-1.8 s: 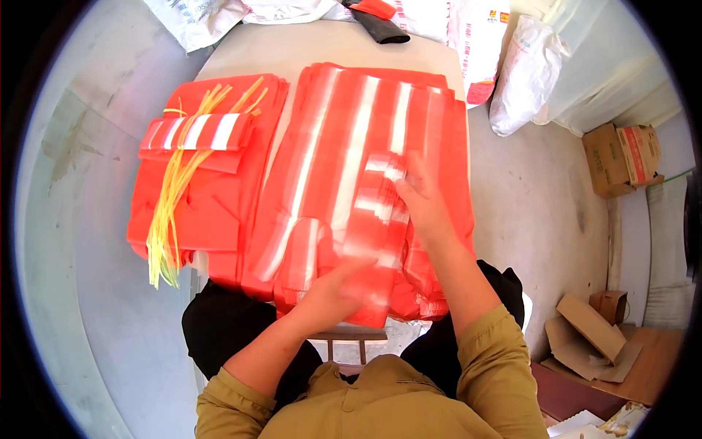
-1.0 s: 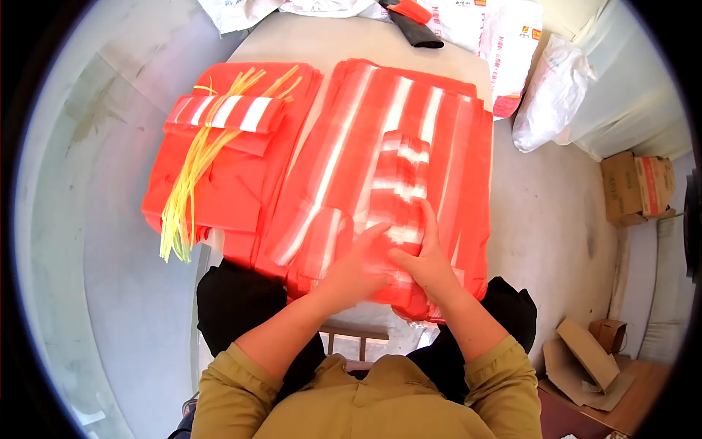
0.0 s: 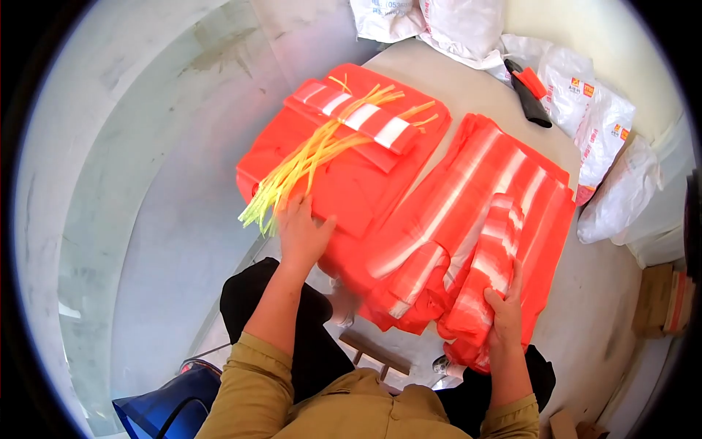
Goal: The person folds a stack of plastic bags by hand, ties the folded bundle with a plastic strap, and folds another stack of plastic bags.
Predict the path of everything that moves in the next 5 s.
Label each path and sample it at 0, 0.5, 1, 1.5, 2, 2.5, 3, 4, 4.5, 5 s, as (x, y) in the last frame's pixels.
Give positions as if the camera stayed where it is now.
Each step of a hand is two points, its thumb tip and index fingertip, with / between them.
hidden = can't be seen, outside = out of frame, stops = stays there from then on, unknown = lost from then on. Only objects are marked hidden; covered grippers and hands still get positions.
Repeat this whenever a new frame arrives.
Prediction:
yellow plastic strap: hidden (390, 177) (444, 205) (444, 240) (453, 261) (515, 288) (521, 289) (521, 278) (523, 271) (505, 264)
left hand: (331, 219)/(308, 197) (406, 256)/(416, 245) (472, 298)/(474, 291) (459, 305)/(453, 276) (456, 310)/(466, 265) (453, 276)/(464, 261) (462, 263)/(460, 259) (475, 249)/(478, 248) (489, 276)/(493, 276) (488, 279)/(497, 277)
right hand: (486, 290)/(510, 259) (491, 291)/(506, 263) (488, 290)/(497, 263) (510, 290)/(514, 274) (530, 293)/(530, 296) (533, 301)/(532, 306) (539, 293)/(529, 297) (556, 281)/(545, 270) (535, 278)/(528, 258) (509, 276)/(507, 272)

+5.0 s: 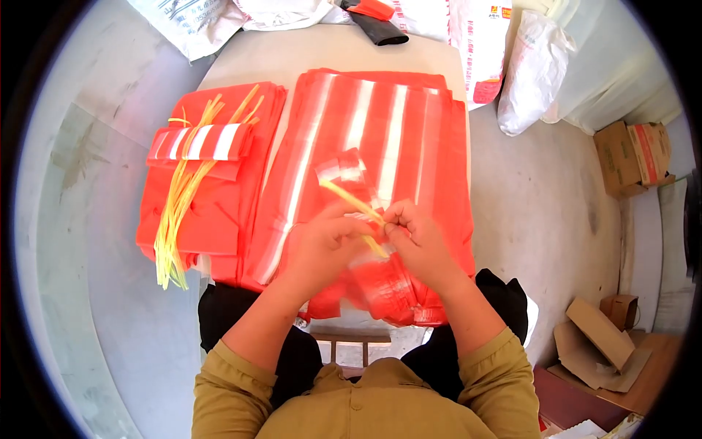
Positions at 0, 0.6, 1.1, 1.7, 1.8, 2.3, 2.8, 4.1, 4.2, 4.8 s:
yellow plastic strap: (373, 215) (377, 213) (370, 230) (368, 225) (372, 226) (369, 230) (361, 222) (367, 209) (368, 211) (370, 227)
left hand: (360, 240)/(369, 234) (365, 239)/(361, 235) (353, 231)/(352, 230) (343, 215)/(346, 229) (336, 207)/(346, 222) (325, 205)/(336, 218) (366, 241)/(373, 217) (364, 232)/(364, 229) stops
right hand: (386, 226)/(382, 223) (376, 238)/(368, 227) (381, 231)/(378, 228) (392, 221)/(402, 228) (391, 221)/(401, 229) (386, 213)/(383, 232) (367, 235)/(363, 228) (373, 233)/(364, 220) (374, 232)/(364, 219) (376, 232)/(369, 221)

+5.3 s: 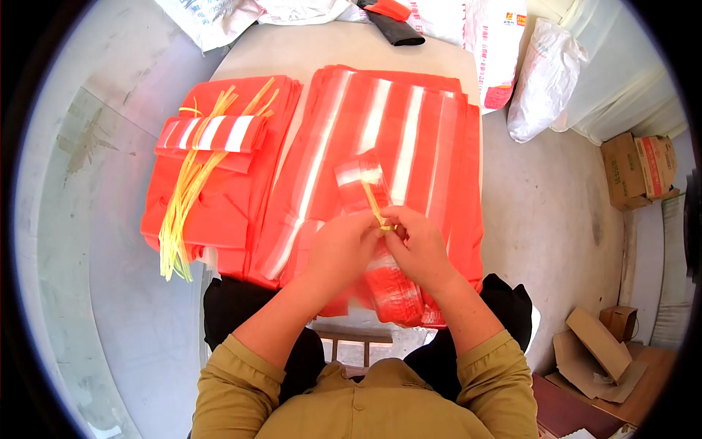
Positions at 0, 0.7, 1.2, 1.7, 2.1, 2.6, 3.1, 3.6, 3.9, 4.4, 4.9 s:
folded bundle of red-and-white striped plastic bags: (377, 235) (379, 235) (380, 234) (367, 240) (387, 241) (392, 227) (411, 217) (405, 229) stops
yellow plastic strap: (384, 226) (382, 229) (383, 229) (368, 235) (387, 239) (395, 213) (414, 205) (402, 206) (395, 207) (395, 207) (414, 212)
left hand: (379, 232)/(377, 227) (373, 228)/(368, 227) (360, 226)/(350, 214) (369, 238)/(366, 223) (384, 250)/(375, 224) (382, 253)/(376, 230) (386, 265)/(377, 236) (384, 271)/(382, 247) (386, 276)/(381, 248) (382, 280)/(379, 249) (383, 279)/(383, 242)
right hand: (389, 231)/(384, 217) (391, 236)/(387, 234) (404, 242)/(403, 211) (402, 234)/(407, 196) (412, 222)/(426, 190) (420, 224)/(432, 194) (435, 220)/(456, 187) (390, 243)/(396, 205) (391, 228)/(400, 192) (412, 207)/(413, 178) (439, 225)/(452, 196)

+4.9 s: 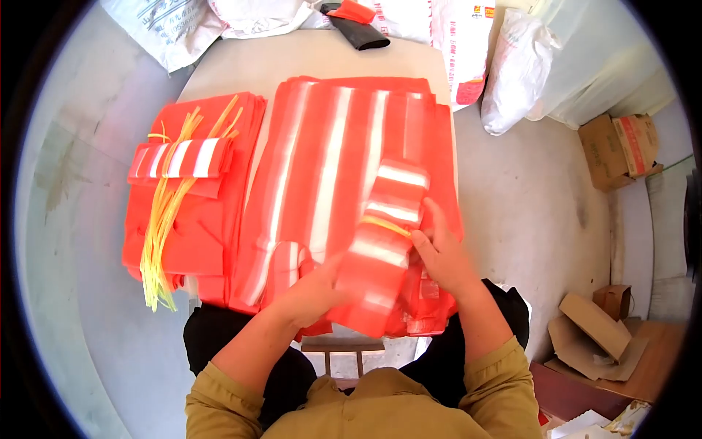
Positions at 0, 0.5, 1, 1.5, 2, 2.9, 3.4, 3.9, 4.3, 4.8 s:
folded bundle of red-and-white striped plastic bags: (383, 238) (386, 239) (372, 242) (372, 238) (373, 238) (404, 240) (392, 239) (390, 240) stops
yellow plastic strap: (386, 225) (387, 229) (372, 233) (374, 230) (374, 229) (407, 239) (394, 228) (393, 229) (388, 225) (389, 224)
left hand: (361, 296)/(359, 257) (373, 305)/(369, 268) (358, 261)/(359, 253) (354, 256)/(361, 248) (352, 257)/(360, 248) (374, 300)/(373, 272) (375, 294)/(375, 268) (372, 295)/(370, 268) stops
right hand: (414, 235)/(427, 203) (405, 237)/(423, 205) (387, 248)/(407, 211) (391, 245)/(397, 213) (396, 244)/(384, 221) (424, 220)/(422, 203) (414, 232)/(409, 213) (418, 225)/(410, 207) (422, 217)/(424, 200) (402, 237)/(419, 209)

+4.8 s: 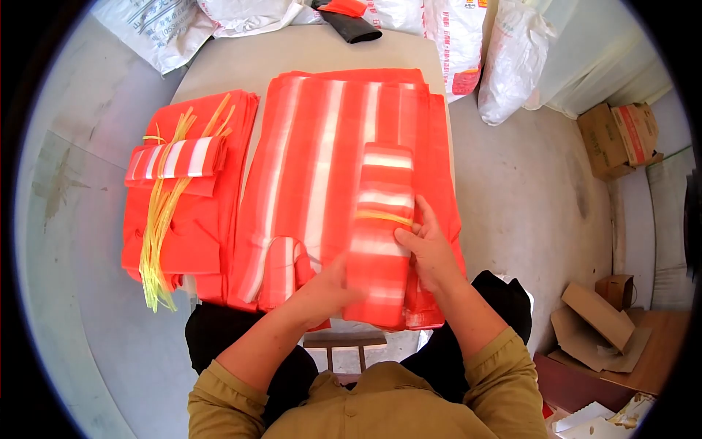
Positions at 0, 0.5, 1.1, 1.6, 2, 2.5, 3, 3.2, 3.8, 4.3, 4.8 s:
folded bundle of red-and-white striped plastic bags: (383, 228) (384, 224) (381, 221) (382, 218) (371, 219) (365, 217) (349, 238) (326, 239) (170, 203) (178, 203) (178, 203)
yellow plastic strap: (384, 216) (385, 212) (382, 207) (381, 205) (366, 207) (363, 202) (343, 224) (321, 232) (165, 202) stops
left hand: (367, 293)/(363, 258) (365, 291)/(362, 260) (364, 292)/(363, 270) (366, 290)/(362, 260) (354, 308)/(356, 278) (346, 295)/(336, 264) (330, 249)/(335, 237) (305, 243)/(309, 225) (166, 210)/(170, 209) (292, 255)/(293, 238) (306, 250)/(314, 238)
right hand: (398, 229)/(415, 201) (392, 228)/(411, 192) (391, 230)/(398, 199) (381, 244)/(397, 197) (370, 246)/(381, 210) (362, 252)/(369, 222) (351, 284)/(355, 241) (341, 294)/(341, 249) (347, 273)/(334, 256) (359, 270)/(347, 251) (349, 260)/(337, 237)

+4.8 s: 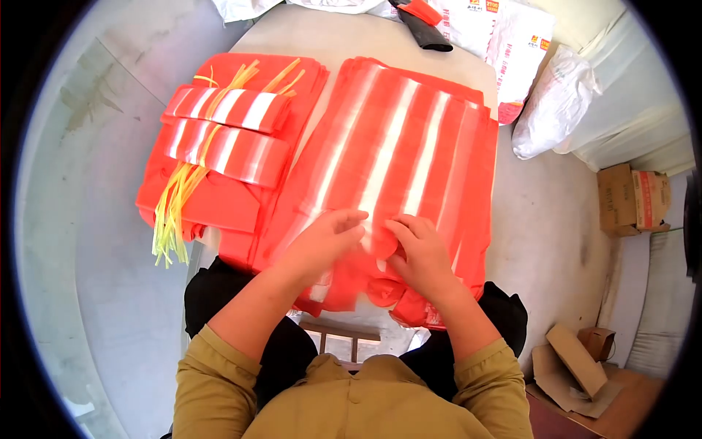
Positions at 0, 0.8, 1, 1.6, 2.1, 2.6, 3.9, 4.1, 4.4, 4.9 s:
thin stack of flat red-and-white striped plastic bags: (396, 170) (398, 163) (398, 163) (389, 171) (387, 188) stops
left hand: (363, 228)/(368, 219) (301, 168)/(307, 161) (307, 171)/(303, 159) (290, 243)/(295, 207) (312, 241)/(320, 240) (360, 220)/(366, 206) (366, 232)/(367, 234) (364, 226)/(366, 233) (365, 221)/(368, 228) (364, 233)/(366, 235)
right hand: (396, 248)/(391, 224) (413, 209)/(401, 217) (412, 211)/(400, 216) (393, 247)/(386, 236) (381, 287)/(377, 279) (381, 289)/(380, 279) (462, 237)/(466, 221) (459, 246)/(465, 222) (464, 238)/(470, 215) (441, 296)/(426, 274)

